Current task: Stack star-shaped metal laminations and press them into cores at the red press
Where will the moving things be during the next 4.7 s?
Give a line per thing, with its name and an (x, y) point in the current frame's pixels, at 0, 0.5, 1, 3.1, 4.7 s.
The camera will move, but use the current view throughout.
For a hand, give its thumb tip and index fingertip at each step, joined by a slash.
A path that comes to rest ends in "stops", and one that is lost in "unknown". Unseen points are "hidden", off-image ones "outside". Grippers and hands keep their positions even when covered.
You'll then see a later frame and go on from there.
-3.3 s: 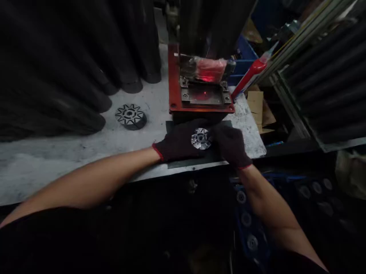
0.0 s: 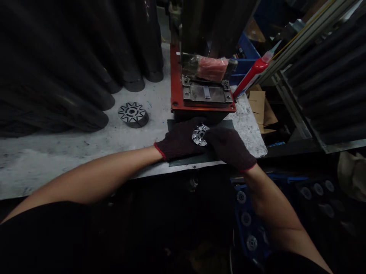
right hand: (207, 137)/(200, 138) (199, 105)/(199, 92) (212, 128)/(208, 137) (231, 130)/(221, 128) unknown

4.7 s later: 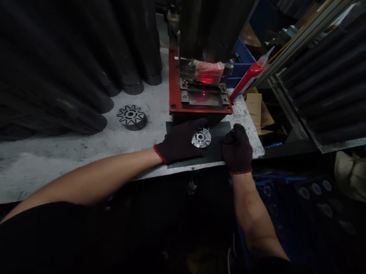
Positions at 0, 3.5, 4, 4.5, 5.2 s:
round metal core with star-shaped slots: (132, 116) hidden (138, 117) (158, 123) (194, 143)

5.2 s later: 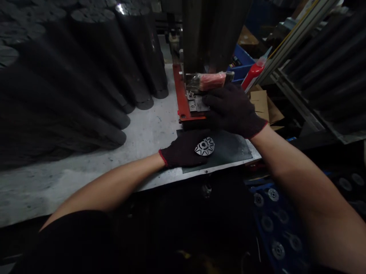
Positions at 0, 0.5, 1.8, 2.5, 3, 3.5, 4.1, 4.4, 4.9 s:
left hand: (207, 159)/(208, 132) (210, 156)/(208, 136) (208, 158)/(211, 133) (208, 158)/(212, 149) (209, 161)/(211, 136) (206, 161)/(206, 132) (206, 159)/(207, 131) (207, 158)/(209, 133) (210, 161)/(210, 133)
right hand: (204, 113)/(202, 104) (212, 138)/(209, 143) (229, 139)/(228, 132) (236, 143)/(232, 139) (203, 112)/(201, 103) unknown

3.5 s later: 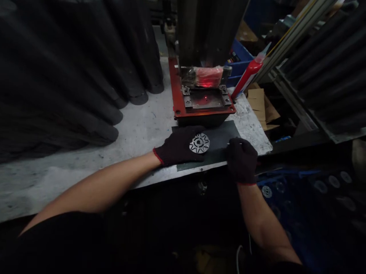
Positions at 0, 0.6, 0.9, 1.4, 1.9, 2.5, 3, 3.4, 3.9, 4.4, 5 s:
small rectangular metal insert: hidden hidden hidden hidden hidden (206, 98) (214, 121) (219, 136) (215, 139) hidden hidden
left hand: (202, 159)/(202, 130) (201, 157)/(203, 129) (203, 156)/(206, 131) (206, 159)/(206, 131) (202, 158)/(203, 127) (207, 151)/(206, 134) (205, 157)/(204, 130) (202, 153)/(202, 128) (202, 154)/(204, 129) (206, 154)/(206, 132) (207, 149)/(206, 137)

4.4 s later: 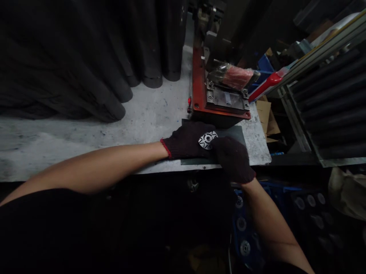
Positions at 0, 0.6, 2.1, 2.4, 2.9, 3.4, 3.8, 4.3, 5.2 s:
right hand: (215, 143)/(208, 144) (213, 144)/(207, 143) (215, 134)/(209, 138) (214, 108)/(215, 97) (217, 131)/(210, 139) (209, 144)/(201, 142) (218, 113)/(217, 95) (233, 139)/(227, 139) (225, 103)/(220, 106)

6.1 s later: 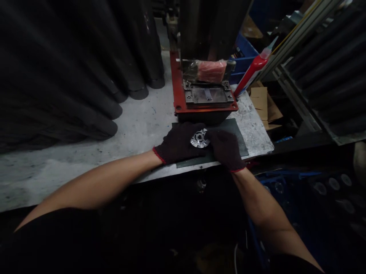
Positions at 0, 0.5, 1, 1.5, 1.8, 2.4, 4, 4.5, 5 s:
small rectangular metal insert: (208, 94) (208, 94) (211, 136) hidden hidden hidden hidden hidden hidden
right hand: (207, 131)/(204, 141) (207, 139)/(198, 130) (213, 118)/(208, 129) (206, 131)/(201, 131) (200, 106)/(200, 97) (205, 131)/(201, 136) (209, 129)/(204, 131) (204, 115)/(197, 103) unknown

